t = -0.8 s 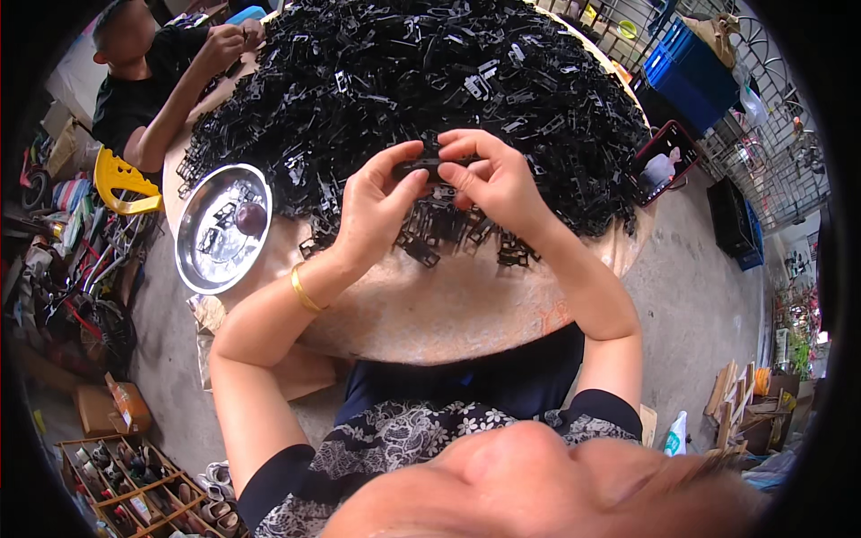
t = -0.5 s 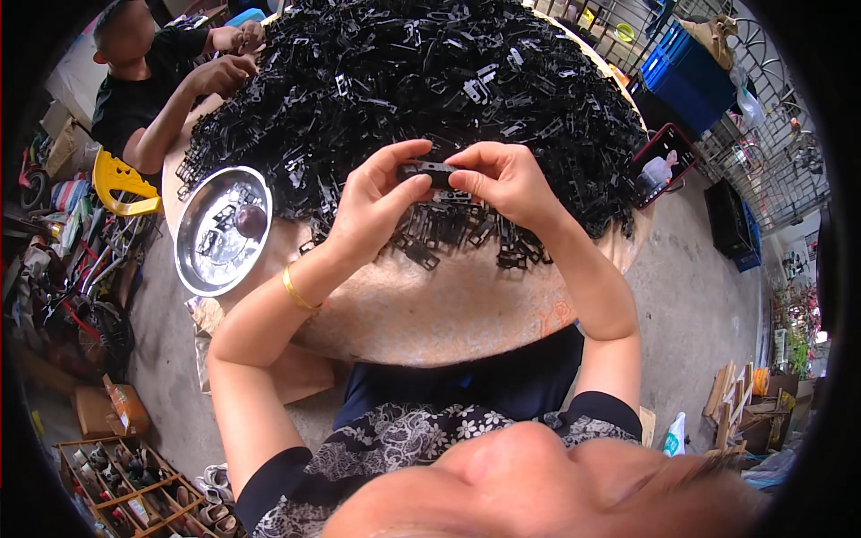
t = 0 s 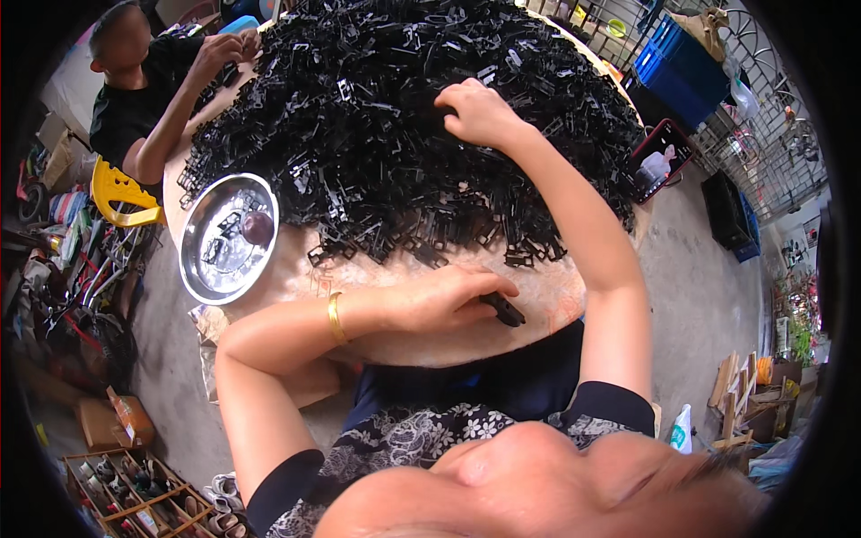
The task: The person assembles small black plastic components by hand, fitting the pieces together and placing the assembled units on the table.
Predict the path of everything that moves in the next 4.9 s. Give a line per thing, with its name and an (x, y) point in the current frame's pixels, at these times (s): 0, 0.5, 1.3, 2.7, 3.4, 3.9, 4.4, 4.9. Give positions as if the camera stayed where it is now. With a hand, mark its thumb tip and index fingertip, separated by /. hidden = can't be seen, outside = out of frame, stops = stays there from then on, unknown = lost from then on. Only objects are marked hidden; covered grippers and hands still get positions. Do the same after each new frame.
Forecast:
black plastic clip assembly: (502, 308) (462, 317) stops
black plastic clip assembly: hidden hidden hidden (436, 171) (437, 183) (481, 231) (477, 225) (467, 214)
left hand: (485, 316)/(508, 293) (488, 282)/(501, 254) (478, 261)/(491, 234) (434, 188)/(426, 162) (434, 181)/(437, 154) (477, 232)/(485, 209) (472, 224)/(478, 212) (457, 208)/(465, 197)
right hand: (452, 115)/(443, 105) (449, 107)/(460, 100) (488, 172)/(483, 166) (463, 176)/(454, 153) (450, 190)/(443, 169) (475, 90)/(473, 85) (474, 107)/(479, 105) (485, 124)/(472, 101)

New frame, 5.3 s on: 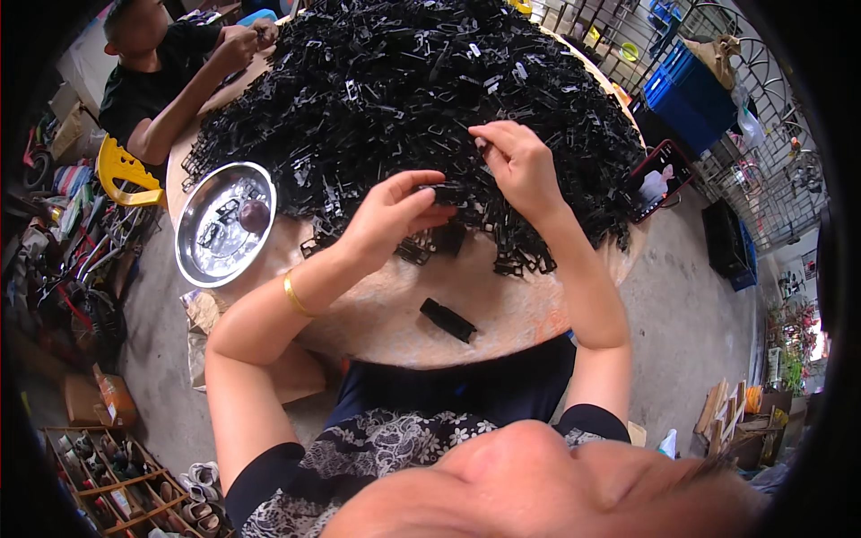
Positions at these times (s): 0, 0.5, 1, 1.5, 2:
black plastic clip assembly: (445, 194) (435, 190) (441, 192) (436, 181) (498, 318)
left hand: (431, 191)/(443, 177) (427, 192)/(436, 170) (438, 203)/(440, 170) (432, 184)/(436, 146) (472, 342)/(497, 325)
right hand: (486, 148)/(475, 133) (453, 192)/(457, 187) (453, 217)/(455, 196) (462, 194)/(451, 184) (455, 160)/(456, 144)

